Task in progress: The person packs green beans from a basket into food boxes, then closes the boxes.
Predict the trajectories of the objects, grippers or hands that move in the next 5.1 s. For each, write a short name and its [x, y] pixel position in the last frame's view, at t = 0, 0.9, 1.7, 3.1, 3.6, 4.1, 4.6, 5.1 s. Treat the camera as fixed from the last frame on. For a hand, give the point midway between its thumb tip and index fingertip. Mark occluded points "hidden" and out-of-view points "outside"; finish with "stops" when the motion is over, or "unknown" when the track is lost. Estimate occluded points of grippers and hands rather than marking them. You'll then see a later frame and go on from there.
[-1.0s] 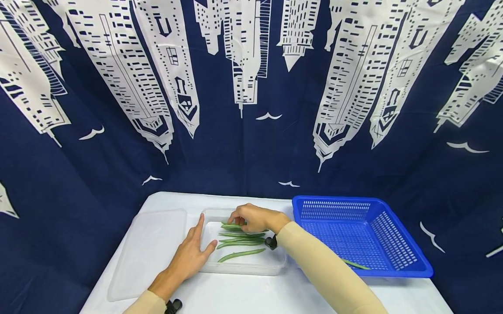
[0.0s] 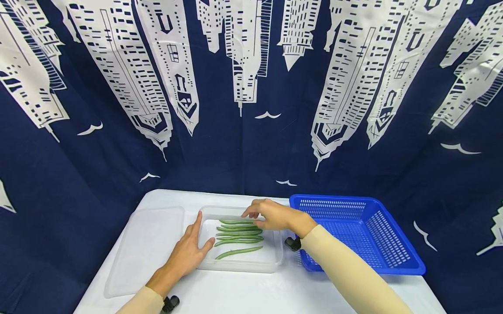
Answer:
green bean: [351, 261] [351, 261] [347, 257] [330, 243] [330, 243] [328, 236] [324, 223] [321, 211]
right hand: [255, 220] [314, 228] [334, 254] [323, 241] [328, 242] [331, 237] [323, 223] [322, 213]

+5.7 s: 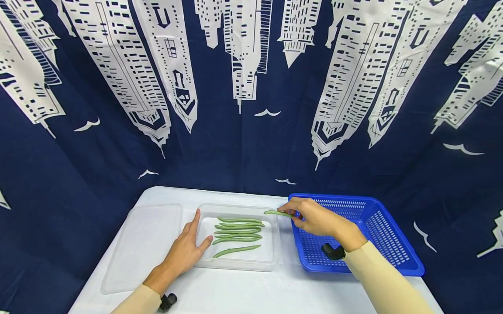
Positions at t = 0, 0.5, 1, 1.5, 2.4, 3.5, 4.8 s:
green bean: [287, 215] [257, 223] [241, 233] [237, 238] [236, 248] stops
right hand: [291, 216] [264, 224] [248, 232] [242, 238] [243, 237] [261, 237] [270, 235]

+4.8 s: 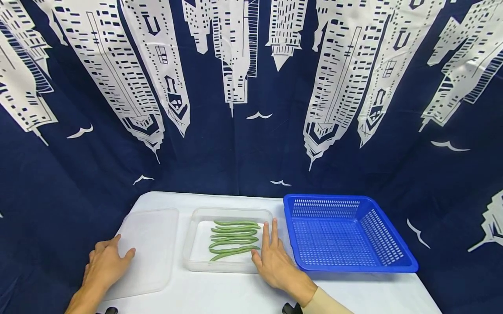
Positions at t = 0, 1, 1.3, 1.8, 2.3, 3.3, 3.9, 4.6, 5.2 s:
translucent plastic box lid: [141, 252] [144, 249] [149, 239] [150, 204] [179, 193] [218, 220] [229, 228] [229, 231] [230, 234]
left hand: [130, 242] [120, 238] [126, 221] [137, 199] [164, 201] [218, 239] [228, 250] [191, 238] [193, 240]
right hand: [265, 236] [266, 236] [266, 236] [266, 236] [266, 236] [276, 232] [278, 227] [279, 234] [281, 235]

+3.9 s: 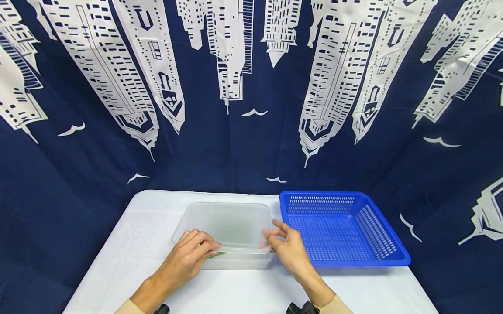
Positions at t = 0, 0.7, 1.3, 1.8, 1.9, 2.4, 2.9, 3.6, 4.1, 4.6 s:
left hand: [224, 248] [187, 236] [189, 239] [189, 239] [189, 239] [189, 238] [190, 238] [188, 242] [211, 223] [222, 222]
right hand: [274, 224] [275, 231] [277, 232] [279, 235] [278, 235] [277, 234] [276, 234] [276, 237] [265, 221] [259, 219]

